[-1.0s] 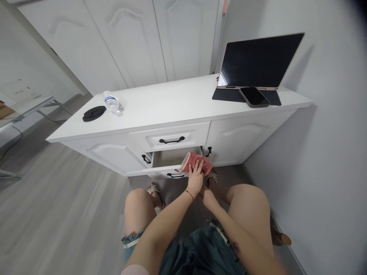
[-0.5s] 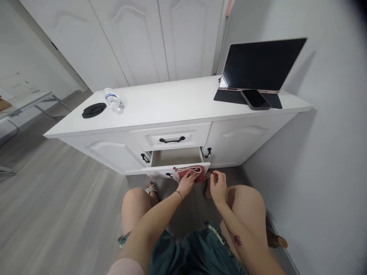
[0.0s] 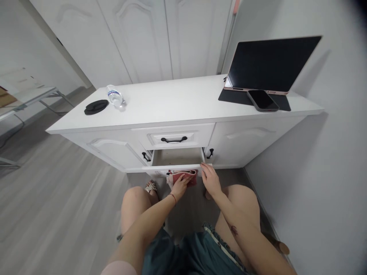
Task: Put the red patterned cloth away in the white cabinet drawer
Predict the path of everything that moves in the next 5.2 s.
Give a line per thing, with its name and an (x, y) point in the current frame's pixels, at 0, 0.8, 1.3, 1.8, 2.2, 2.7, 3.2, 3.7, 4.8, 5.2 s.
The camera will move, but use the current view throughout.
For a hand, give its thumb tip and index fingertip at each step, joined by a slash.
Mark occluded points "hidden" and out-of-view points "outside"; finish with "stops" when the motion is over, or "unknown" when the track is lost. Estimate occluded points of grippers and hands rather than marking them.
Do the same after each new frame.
red patterned cloth: (183, 176) (163, 175) (180, 179) (195, 171) (190, 171) (166, 168) (149, 170) (133, 178) (136, 175) (141, 173)
white drawer with black handle: (177, 170) (177, 170) (177, 170) (177, 170) (177, 170) (177, 170) (177, 170) (174, 173) (176, 159) (176, 156)
left hand: (185, 186)/(195, 181) (164, 185)/(168, 176) (183, 176)/(181, 177) (199, 168)/(197, 169) (182, 167)/(183, 165) (155, 168)/(159, 163) (137, 170)/(140, 164) (121, 178)/(123, 173) (127, 175)/(127, 171) (132, 173)/(132, 169)
right hand: (203, 171)/(199, 165) (203, 170)/(199, 163) (203, 165)/(199, 160) (202, 163)/(199, 160) (202, 162)/(199, 162) (202, 162)/(199, 162) (199, 163)/(200, 163) (180, 181)/(177, 174) (178, 163)/(176, 163) (178, 160)/(176, 159)

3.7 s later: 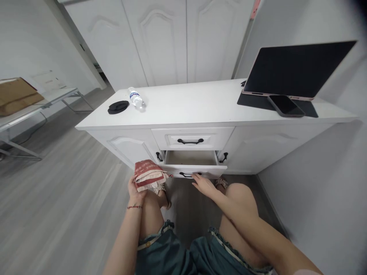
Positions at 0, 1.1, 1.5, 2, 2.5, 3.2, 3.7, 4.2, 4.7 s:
red patterned cloth: (150, 176) (153, 173) (158, 171) (166, 169) (176, 180) (189, 190) (190, 186) (174, 188) (171, 186)
white drawer with black handle: (190, 173) (190, 161) stops
left hand: (139, 175)/(140, 170) (145, 172)/(144, 168) (149, 171)/(149, 167) (158, 168)/(159, 165) (165, 178)/(167, 172) (185, 196)/(186, 181) (182, 191)/(186, 177) (174, 193)/(174, 176) (171, 189)/(170, 177)
right hand: (194, 183)/(191, 176) (191, 165)/(189, 164) (191, 161)/(189, 160) (191, 162)/(188, 159) (190, 177)/(187, 176) (201, 182)/(200, 179) unknown

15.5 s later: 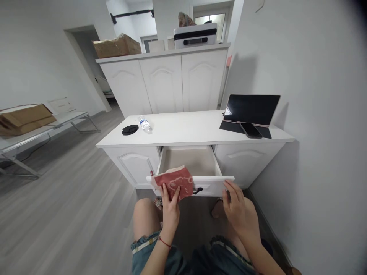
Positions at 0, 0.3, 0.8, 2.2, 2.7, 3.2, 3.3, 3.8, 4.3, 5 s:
red patterned cloth: (174, 183) (176, 186) (201, 186) (166, 196) (164, 191) (188, 188) (193, 186) (204, 203) (187, 213) (184, 213)
white drawer with black handle: (193, 187) (193, 187) (193, 187) (193, 187) (193, 187) (193, 187) (193, 187) (193, 187) (189, 186) (187, 171)
left hand: (173, 201)/(179, 187) (178, 201)/(181, 189) (204, 202)/(209, 191) (168, 203)/(169, 196) (171, 197)/(171, 190) (190, 199)/(189, 189) (193, 201)/(195, 193) (204, 219)/(209, 213) (187, 219)/(187, 209) (186, 217)/(186, 210)
right hand: (224, 192)/(223, 183) (224, 184)/(222, 175) (230, 184)/(223, 176) (230, 182)/(223, 175) (230, 181)/(222, 176) (230, 182)/(223, 176) (230, 182)/(223, 176) (222, 183)/(222, 176) (190, 200)/(186, 191) (185, 176)/(182, 175)

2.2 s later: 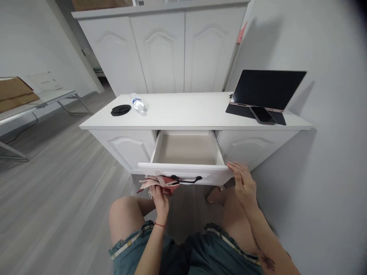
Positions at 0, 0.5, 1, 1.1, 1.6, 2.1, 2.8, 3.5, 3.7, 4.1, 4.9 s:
red patterned cloth: (161, 184) (159, 179) (186, 177) (191, 175) (203, 192) (183, 201) (180, 200) (180, 200) (181, 200) (180, 191) (178, 184)
white drawer with black handle: (186, 176) (186, 176) (186, 176) (186, 176) (186, 176) (187, 176) (186, 158) (186, 141) stops
left hand: (163, 191)/(164, 184) (166, 186)/(166, 179) (188, 189)/(188, 178) (192, 192)/(194, 182) (202, 210)/(207, 203) (183, 208)/(184, 197) (182, 205)/(182, 197) (183, 204)/(183, 200) (184, 205)/(184, 200) (180, 190)/(182, 187) (176, 179)/(177, 177)
right hand: (237, 173)/(228, 165) (237, 172)/(227, 165) (237, 172)/(228, 165) (236, 172)/(228, 165) (226, 173)/(226, 165) (187, 190)/(184, 180) (183, 164)/(180, 163) (183, 144)/(181, 144) (183, 144)/(181, 143) (191, 169)/(189, 166) (188, 164)/(185, 159)

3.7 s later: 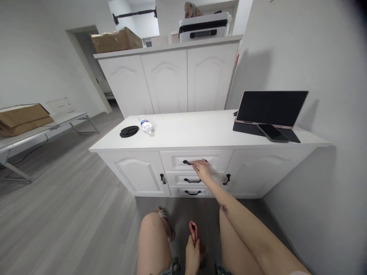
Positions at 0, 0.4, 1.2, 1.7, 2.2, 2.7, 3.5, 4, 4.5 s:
red patterned cloth: (194, 233) (192, 221) (189, 211) (189, 223) (188, 231) (193, 235) (170, 186) hidden hidden
white drawer with black handle: (193, 180) (193, 180) (194, 179) (194, 180) (196, 191) (199, 207) (202, 218) stops
left hand: (198, 239)/(197, 232) (194, 221)/(195, 216) (187, 205)/(188, 202) (185, 210)/(187, 207) (186, 220)/(192, 209) (185, 232)/(187, 214) (173, 184)/(170, 177) unknown
right hand: (193, 165)/(190, 164) (203, 193)/(200, 189) (198, 186)/(194, 180) (197, 191)/(194, 182) (200, 203)/(196, 194) (202, 219)/(197, 212) (202, 227)/(198, 224) stops

